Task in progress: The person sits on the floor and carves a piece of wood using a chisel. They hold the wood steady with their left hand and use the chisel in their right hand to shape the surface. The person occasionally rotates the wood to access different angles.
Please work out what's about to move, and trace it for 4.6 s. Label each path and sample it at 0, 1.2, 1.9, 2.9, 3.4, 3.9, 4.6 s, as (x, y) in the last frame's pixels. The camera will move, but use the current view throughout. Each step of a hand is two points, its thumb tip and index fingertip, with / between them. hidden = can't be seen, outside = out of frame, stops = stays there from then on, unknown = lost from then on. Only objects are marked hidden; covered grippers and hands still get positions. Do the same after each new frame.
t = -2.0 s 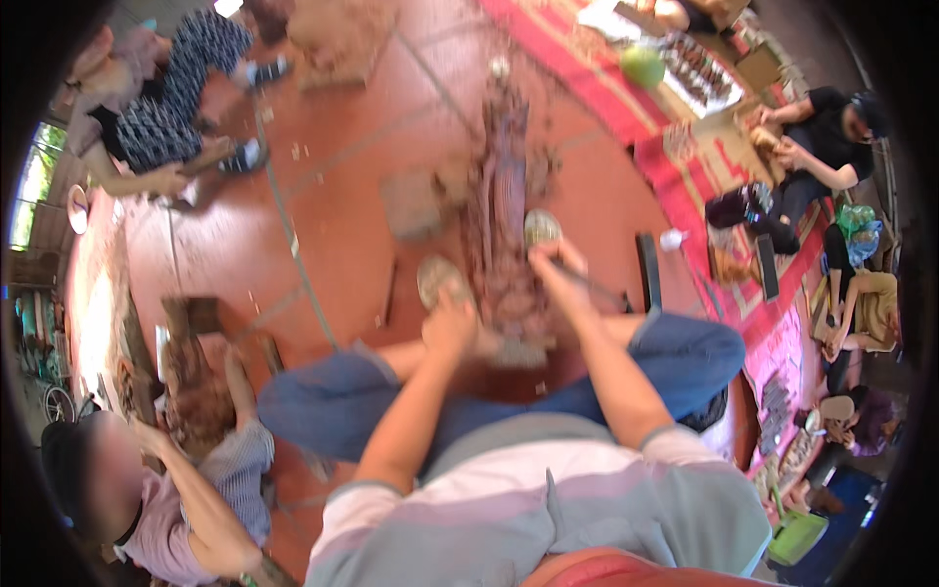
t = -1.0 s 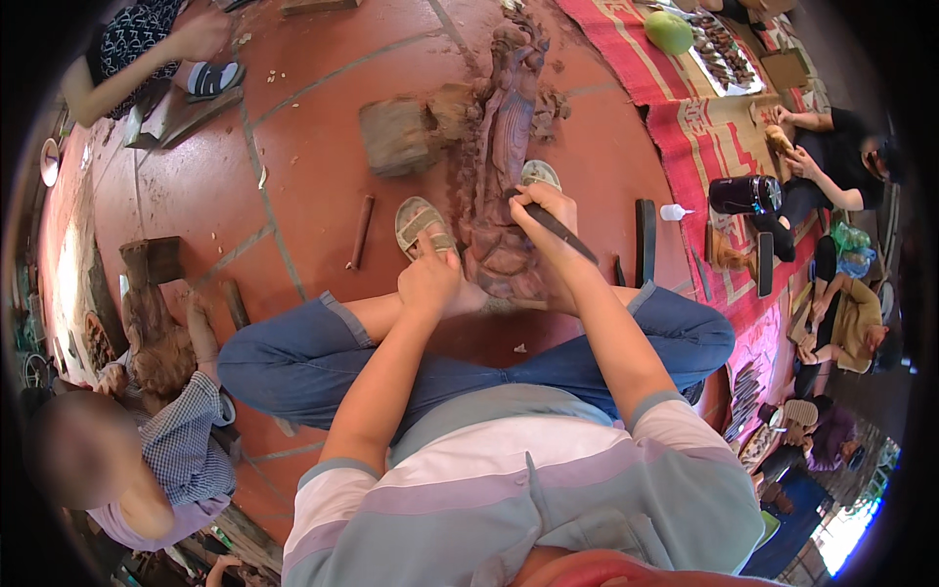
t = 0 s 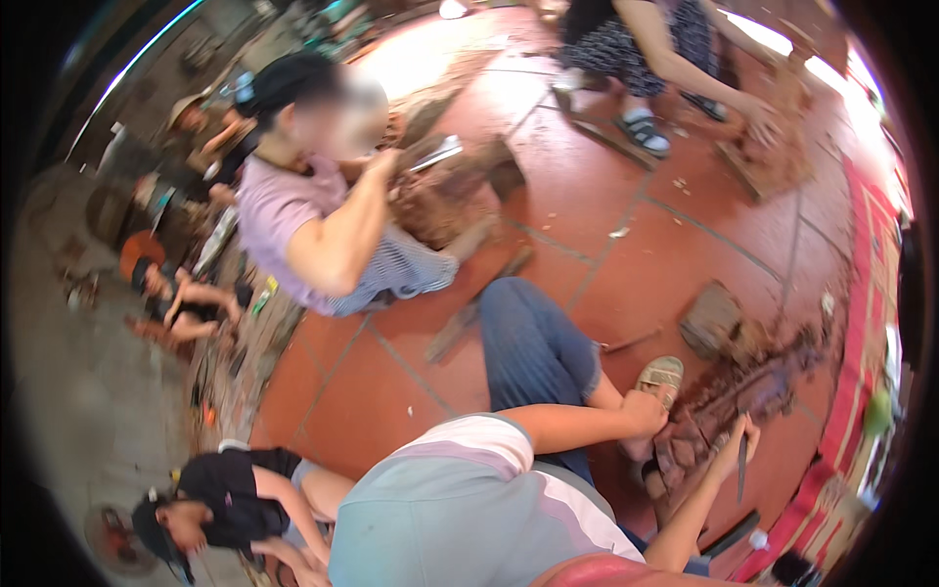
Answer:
left hand: (665, 415)/(661, 385) (663, 415)/(659, 382) (645, 436)/(644, 424) (655, 420)/(658, 409) (650, 419)/(657, 384) stops
right hand: (743, 420)/(739, 430) (741, 419)/(734, 436) (756, 388)/(756, 401) (774, 403)/(780, 406) (729, 425)/(731, 432) stops

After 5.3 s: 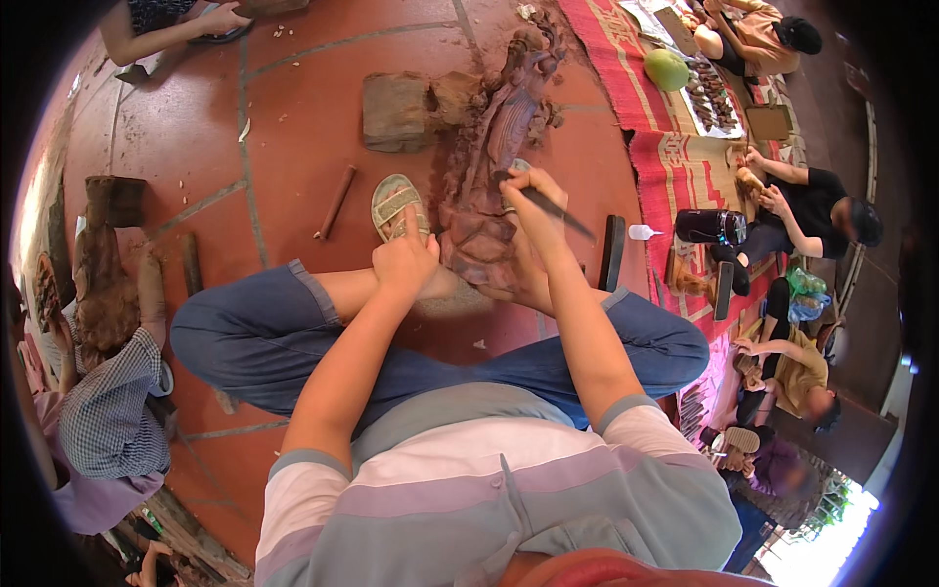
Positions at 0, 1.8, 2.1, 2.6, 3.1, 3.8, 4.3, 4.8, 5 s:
flat metal carving chisel: (546, 204) (540, 212) (534, 222) (714, 225) (727, 188) (575, 184) (547, 183) (554, 168) (561, 169)
left hand: (431, 239)/(406, 206) (421, 244)/(398, 211) (422, 241)/(398, 205) (422, 237)/(400, 202) (585, 205)/(550, 236) (700, 228)/(750, 374) (412, 245)/(410, 223) (423, 262)/(419, 232) (422, 259)/(420, 230)
right hand: (508, 187)/(515, 189) (500, 190)/(506, 195) (496, 195)/(500, 199) (690, 185)/(692, 189) (715, 161)/(709, 167) (540, 161)/(549, 163) (516, 163)/(524, 167) (523, 151)/(529, 155) (525, 144)/(532, 149)

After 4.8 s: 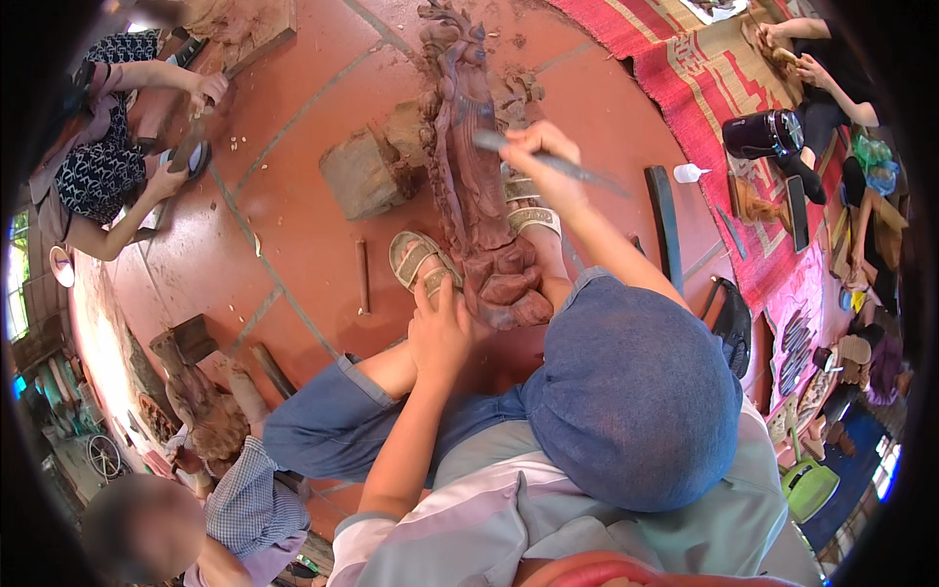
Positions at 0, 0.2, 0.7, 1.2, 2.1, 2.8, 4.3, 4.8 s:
flat metal carving chisel: (550, 161) (559, 158) (574, 177) (568, 170) (571, 179) (557, 176) (561, 164) (565, 170)

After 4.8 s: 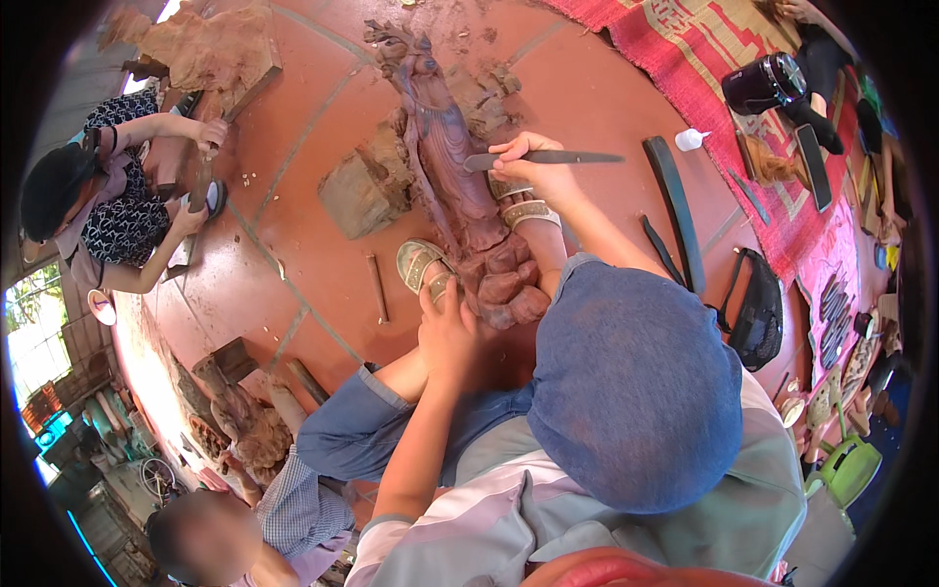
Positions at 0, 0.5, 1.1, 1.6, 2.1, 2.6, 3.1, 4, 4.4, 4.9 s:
right hand: (494, 160)/(503, 155) (502, 158)/(509, 154) (499, 165)/(506, 163) (495, 152)/(506, 151) (507, 156)/(520, 157) (511, 161)/(524, 163) (494, 157)/(510, 158) (495, 159)/(511, 161) (508, 165)/(524, 167) (488, 159)/(505, 159)

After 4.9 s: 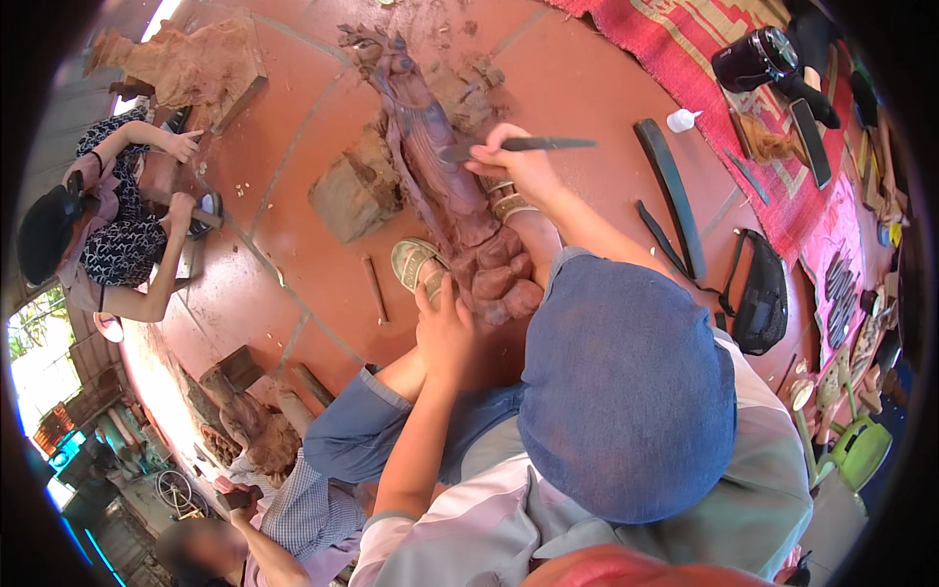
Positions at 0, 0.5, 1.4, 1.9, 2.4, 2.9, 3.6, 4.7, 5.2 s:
flat metal carving chisel: (518, 144) (525, 141) (580, 158) (561, 149) (545, 140) (613, 172) (610, 159) (497, 102) (484, 94)
reddish carved wooden statue: (434, 170) (434, 170) (434, 170) (434, 170) (428, 153) (443, 152) (437, 148) stops
left hand: (463, 308)/(447, 281) (461, 305)/(445, 278) (448, 242)/(415, 206) (539, 250)/(550, 246) (506, 210)/(485, 167) (550, 222)/(542, 211) (522, 185)/(520, 156) (528, 258)/(534, 240) (526, 257)/(531, 240)
right hand: (479, 154)/(496, 154) (485, 143)/(501, 145) (550, 151)/(560, 153) (536, 145)/(532, 135) (517, 138)/(514, 129) (588, 161)/(587, 152) (582, 151)/(585, 145) (453, 93)/(458, 88) (438, 94)/(445, 88)

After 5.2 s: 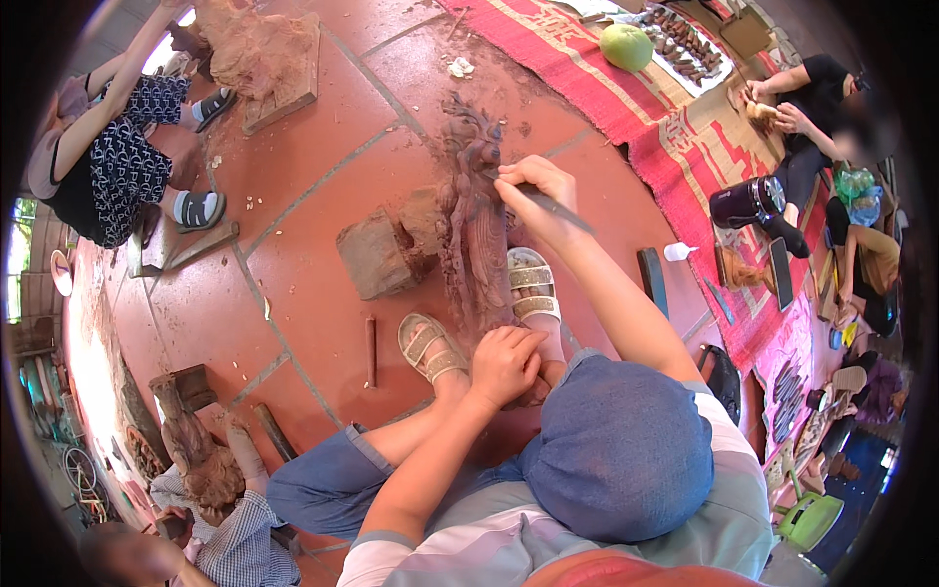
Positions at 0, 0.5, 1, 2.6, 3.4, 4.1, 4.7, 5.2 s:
flat metal carving chisel: (547, 203) (559, 200) (538, 230) (537, 218) (558, 199) (576, 221) (560, 203) (549, 226)
right hand: (508, 190)/(515, 186) (515, 183)/(517, 183) (510, 216)/(513, 214) (499, 195)/(500, 189) (524, 188)/(525, 186) (521, 198)/(522, 196) (514, 189)/(516, 186) (510, 203)/(512, 197)

